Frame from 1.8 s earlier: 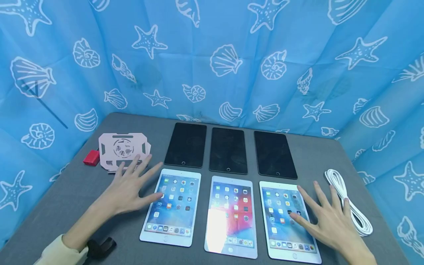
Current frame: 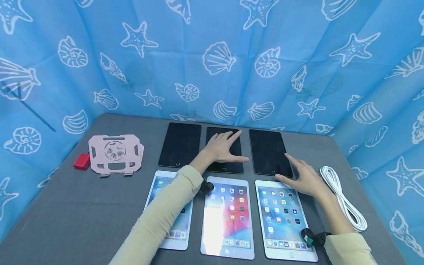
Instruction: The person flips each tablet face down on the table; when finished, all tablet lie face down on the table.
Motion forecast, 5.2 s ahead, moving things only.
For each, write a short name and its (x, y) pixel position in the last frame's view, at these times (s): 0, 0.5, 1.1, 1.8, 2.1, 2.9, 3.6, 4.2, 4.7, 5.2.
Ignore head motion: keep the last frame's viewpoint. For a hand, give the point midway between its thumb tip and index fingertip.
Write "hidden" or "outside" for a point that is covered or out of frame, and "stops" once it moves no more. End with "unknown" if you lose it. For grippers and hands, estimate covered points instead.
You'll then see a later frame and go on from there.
space gray tablet with black front: (270, 152) (270, 152) (270, 152) (270, 151) (271, 150) (270, 145) (264, 137) (259, 136) (256, 136) (254, 137)
left hand: (247, 145) (262, 158) (263, 161) unknown
right hand: (286, 165) (287, 167) (287, 167) (285, 163) (287, 160) (286, 153) (275, 148) (265, 151) (258, 158) (257, 160)

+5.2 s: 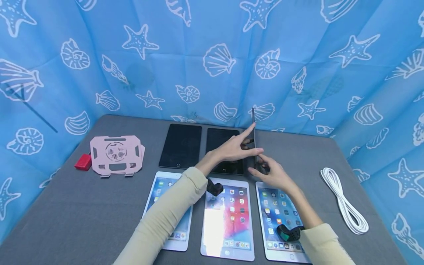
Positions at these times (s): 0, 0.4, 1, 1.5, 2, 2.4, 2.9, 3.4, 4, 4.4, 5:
space gray tablet with black front: (254, 138) (253, 138) (253, 143) (260, 149) (262, 150) (263, 151) (264, 151) (267, 152) stops
left hand: (263, 135) (258, 136) (253, 142) (256, 152) (258, 154) (258, 156) (261, 161) stops
right hand: (257, 161) (259, 161) (263, 165) (272, 169) (276, 170) (277, 170) (279, 170) (282, 170) stops

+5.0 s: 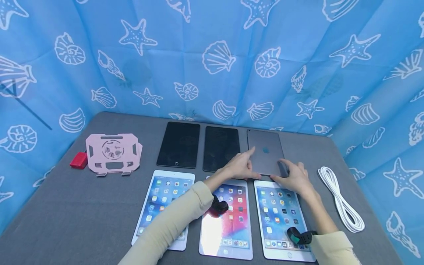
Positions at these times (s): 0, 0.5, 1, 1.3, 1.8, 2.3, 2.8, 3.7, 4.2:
left hand: (262, 160) (249, 155) (226, 151) (214, 153) (213, 157) (213, 157) (213, 157) (215, 157) (220, 158)
right hand: (282, 169) (273, 166) (266, 165) (258, 164) (243, 165) (241, 165) (241, 164) (242, 159) (247, 155)

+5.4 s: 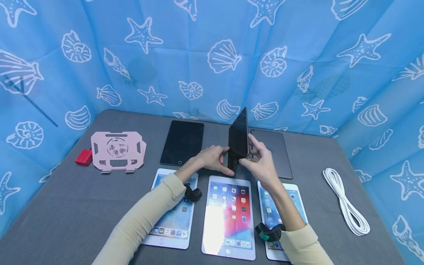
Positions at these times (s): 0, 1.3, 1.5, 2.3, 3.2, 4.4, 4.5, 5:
space gray tablet with black front: (239, 139) (224, 136) (222, 140) (223, 142) (224, 146) (228, 149) stops
left hand: (236, 160) (230, 132) (224, 136) (218, 142) (216, 148) (220, 152) stops
right hand: (249, 147) (226, 156) (228, 158) (231, 160) (233, 164) (237, 167) stops

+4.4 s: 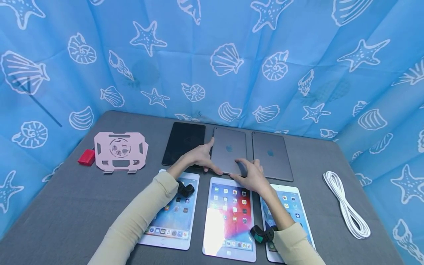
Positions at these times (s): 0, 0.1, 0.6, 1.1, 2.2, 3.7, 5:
left hand: (222, 153) (222, 154) (223, 154) (222, 154) (206, 152) (177, 153) (180, 152)
right hand: (238, 168) (238, 168) (239, 168) (239, 168) (231, 165) (202, 161) (202, 156)

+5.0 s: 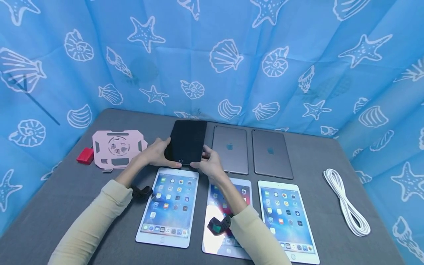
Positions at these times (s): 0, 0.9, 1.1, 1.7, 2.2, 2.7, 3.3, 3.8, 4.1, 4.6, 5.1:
space gray tablet with black front: (186, 142) (191, 140) (193, 138) (197, 135) (196, 132) (193, 133) (183, 132) (178, 134) (178, 134) (178, 137) (179, 139)
left hand: (179, 150) (185, 152) (187, 152) (194, 151) (196, 150) (189, 130) (185, 128) (177, 134) (176, 136) (174, 139) (172, 144)
right hand: (201, 154) (206, 149) (207, 147) (208, 142) (201, 139) (195, 140) (185, 150) (186, 156) (186, 156) (188, 158) (190, 160)

